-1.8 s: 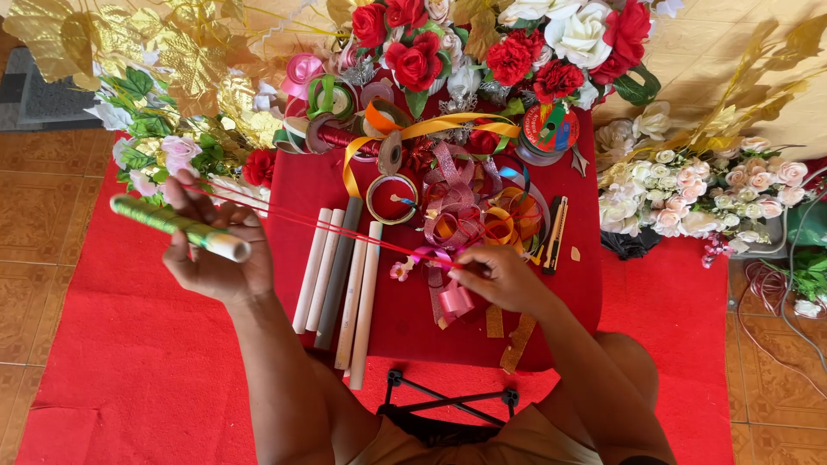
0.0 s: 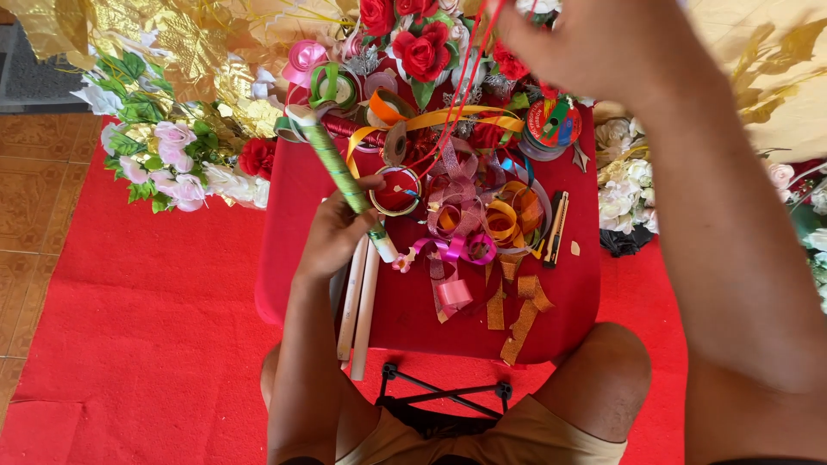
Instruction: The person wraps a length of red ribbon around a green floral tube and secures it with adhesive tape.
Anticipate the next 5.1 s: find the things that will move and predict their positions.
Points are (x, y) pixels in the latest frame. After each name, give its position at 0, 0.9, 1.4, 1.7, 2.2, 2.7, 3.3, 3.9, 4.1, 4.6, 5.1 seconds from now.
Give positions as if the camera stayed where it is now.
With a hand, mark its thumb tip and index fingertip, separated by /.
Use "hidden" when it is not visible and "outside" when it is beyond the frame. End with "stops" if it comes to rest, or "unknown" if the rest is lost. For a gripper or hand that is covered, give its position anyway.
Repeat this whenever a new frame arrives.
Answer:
green wrapped tube: (341, 180) (363, 192) (360, 196) (361, 195) (363, 196) (377, 203) (421, 250) (365, 242) (332, 245) (305, 244) (428, 260)
thin red ribbon: (468, 78) (501, 228) (494, 236) (495, 233) (495, 227) (499, 227) (504, 229) (553, 208) (542, 215) (490, 227) (479, 254)
left hand: (375, 216)/(376, 181) (382, 223)/(386, 188) (387, 223)/(387, 187) (388, 222)/(388, 190) (388, 224)/(388, 193) (405, 235)/(408, 199) (427, 289)/(454, 266) (374, 282)/(411, 261) (338, 291)/(381, 261) (305, 300)/(351, 264) (426, 299)/(467, 274)
right hand: (499, 30)/(494, 24) (522, 239)/(513, 234) (505, 245)/(504, 236) (510, 240)/(497, 230) (502, 233)/(492, 223) (512, 230)/(508, 224) (527, 218)/(526, 212) (697, 180)/(698, 184) (710, 187)/(698, 189) (610, 192)/(615, 201) (474, 265)/(466, 261)

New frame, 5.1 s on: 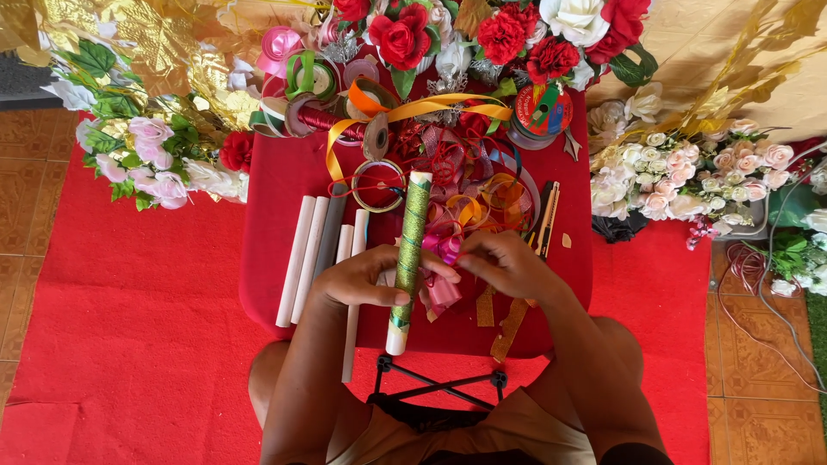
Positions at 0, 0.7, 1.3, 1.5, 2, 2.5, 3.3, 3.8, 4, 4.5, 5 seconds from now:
green wrapped tube: (410, 261) (338, 258) (287, 254) (311, 251) (415, 233) (415, 229) (385, 220) (398, 228) (414, 235) (410, 230) (398, 216)
thin red ribbon: (465, 252) (513, 217) (464, 228) (478, 228) (466, 233) (462, 233) (484, 205) (478, 214) (464, 234) (463, 232) (486, 220)
left hand: (407, 302)/(451, 274) (335, 305)/(384, 275) (283, 309)/(335, 272) (307, 298)/(357, 265) (433, 265)/(455, 237) (433, 258)/(452, 233) (401, 249)/(420, 221) (414, 257)/(436, 227) (429, 265)/(452, 233) (426, 262)/(448, 231) (421, 239)/(437, 211)
right hand: (462, 261)/(453, 257) (649, 181)/(641, 184) (567, 188)/(567, 195) (518, 204)/(522, 204) (458, 253)/(449, 209) (462, 248)/(452, 233) (538, 185)/(536, 179) (499, 204)/(516, 174) (458, 250)/(452, 202) (474, 237)/(470, 230) (503, 214)/(503, 209)

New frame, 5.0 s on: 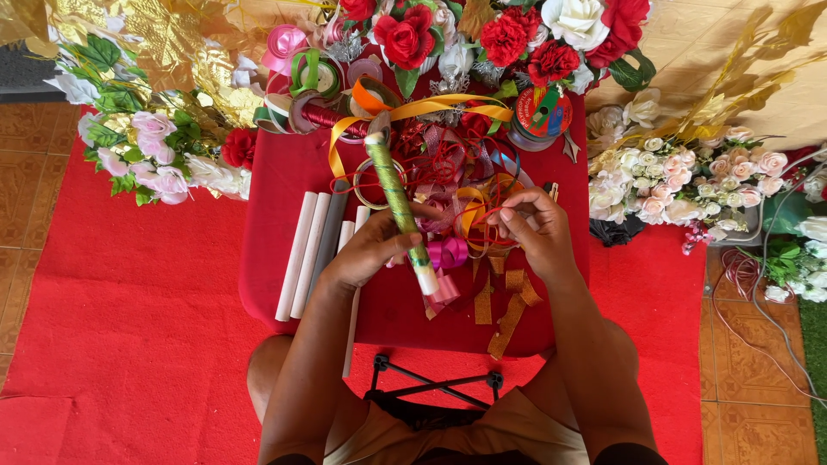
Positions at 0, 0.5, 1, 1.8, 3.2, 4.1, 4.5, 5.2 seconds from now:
green wrapped tube: (402, 212) (389, 198) (396, 211) (396, 225) (412, 234) (418, 245) (425, 248) (421, 237)
thin red ribbon: (488, 217) (469, 220) (469, 210) (469, 208) (480, 211) (472, 214) (452, 224) (446, 218)
left hand: (424, 235)/(440, 208) (428, 216)/(428, 190) (436, 228)/(435, 200) (432, 236)/(436, 195) (425, 238)/(435, 217) (440, 236)/(431, 210) (448, 240)/(441, 212) (435, 225)/(440, 217)
right hand: (505, 212)/(505, 207) (451, 248)/(450, 225) (455, 238)/(454, 218) (468, 231)/(465, 207) (478, 230)/(481, 201) (483, 212)/(487, 210) (450, 228)/(451, 226) (455, 234)/(446, 225)

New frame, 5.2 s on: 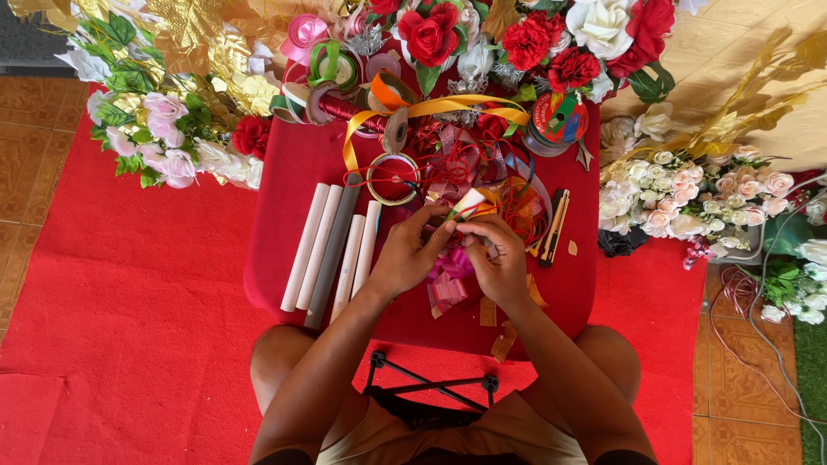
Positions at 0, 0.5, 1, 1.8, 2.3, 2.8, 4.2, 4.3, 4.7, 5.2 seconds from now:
green wrapped tube: (433, 236) (428, 244) (429, 244) (426, 243) (421, 242) stops
left hand: (449, 225)/(453, 217) (459, 235)/(457, 218) (464, 247)/(457, 221) (451, 244)/(455, 220) (446, 242)/(451, 220) (443, 243)/(447, 219) (447, 244)/(444, 224) (446, 243)/(445, 224) (446, 243)/(445, 223) (438, 234)/(440, 221)
right hand: (468, 235)/(459, 225) (481, 222)/(476, 207) (476, 227)/(473, 226) (486, 221)/(479, 217) (484, 219)/(477, 214) (487, 221)/(482, 217) (484, 228)/(488, 221) (484, 229)/(487, 221) (484, 228)/(488, 220) (457, 240)/(483, 192)

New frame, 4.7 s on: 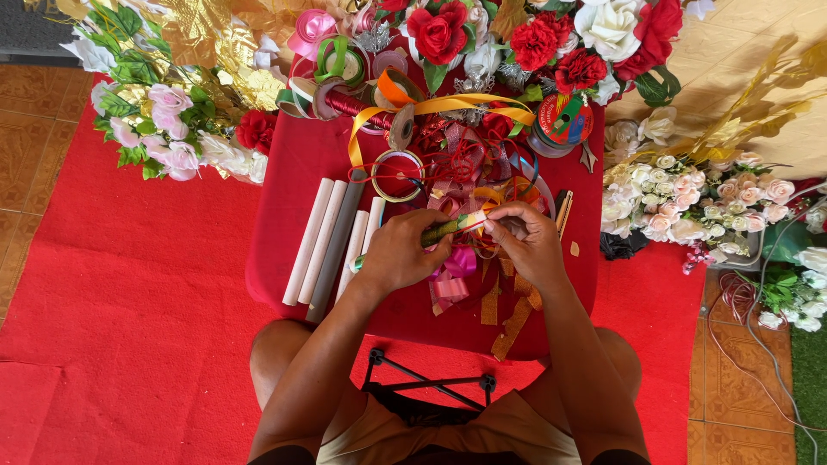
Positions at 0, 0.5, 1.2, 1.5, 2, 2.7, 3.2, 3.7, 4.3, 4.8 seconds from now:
green wrapped tube: (420, 239) (419, 235) (415, 225) (414, 253) (422, 288) (429, 279) (439, 285) (419, 267) (425, 240) (430, 245)
thin red ribbon: (474, 225) (465, 223) (454, 225) (482, 236) (473, 256) (473, 253) (478, 254) (466, 255) (458, 236) (465, 228)
left hand: (450, 240)/(449, 220) (443, 231)/(445, 218) (432, 224)/(434, 211) (446, 264)/(453, 245) (453, 305)/(453, 287) (459, 297)/(455, 276) (467, 301)/(469, 284) (456, 271)/(445, 257) (445, 234)/(440, 220) (450, 227)/(450, 215)
right hand: (489, 226)/(492, 219) (461, 238)/(489, 190) (463, 243)/(458, 243) (486, 243)/(478, 245) (473, 247)/(477, 245) (478, 238)/(480, 238) (479, 237)/(480, 237) (471, 259)/(469, 254) (473, 263)/(465, 252) (475, 248)/(468, 243)

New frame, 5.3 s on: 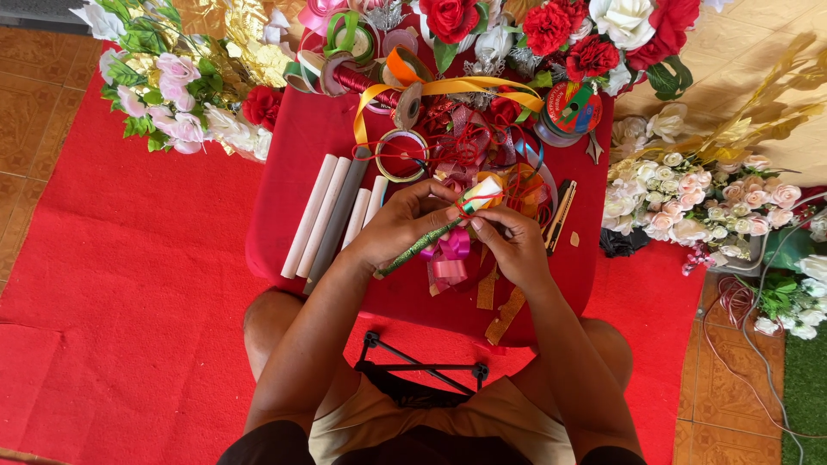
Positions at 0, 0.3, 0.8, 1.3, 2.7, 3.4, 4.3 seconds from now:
green wrapped tube: (437, 229) (439, 228) (435, 225) (433, 246) (415, 234) (412, 229) (427, 222)
thin red ribbon: (470, 207) (471, 209) (469, 207) (464, 245) (458, 230) (454, 227) (460, 217)
left hand: (459, 211)/(460, 201) (463, 221)/(462, 204) (460, 217)/(459, 203) (461, 262)/(458, 239) (445, 243)/(450, 224) (444, 238)/(451, 217) (456, 230)/(452, 208)
right hand: (474, 217)/(467, 217) (470, 220)/(465, 224) (468, 220)/(461, 224) (484, 240)/(476, 240) (467, 241)/(463, 236) (462, 243)/(452, 234) (465, 231)/(455, 224)

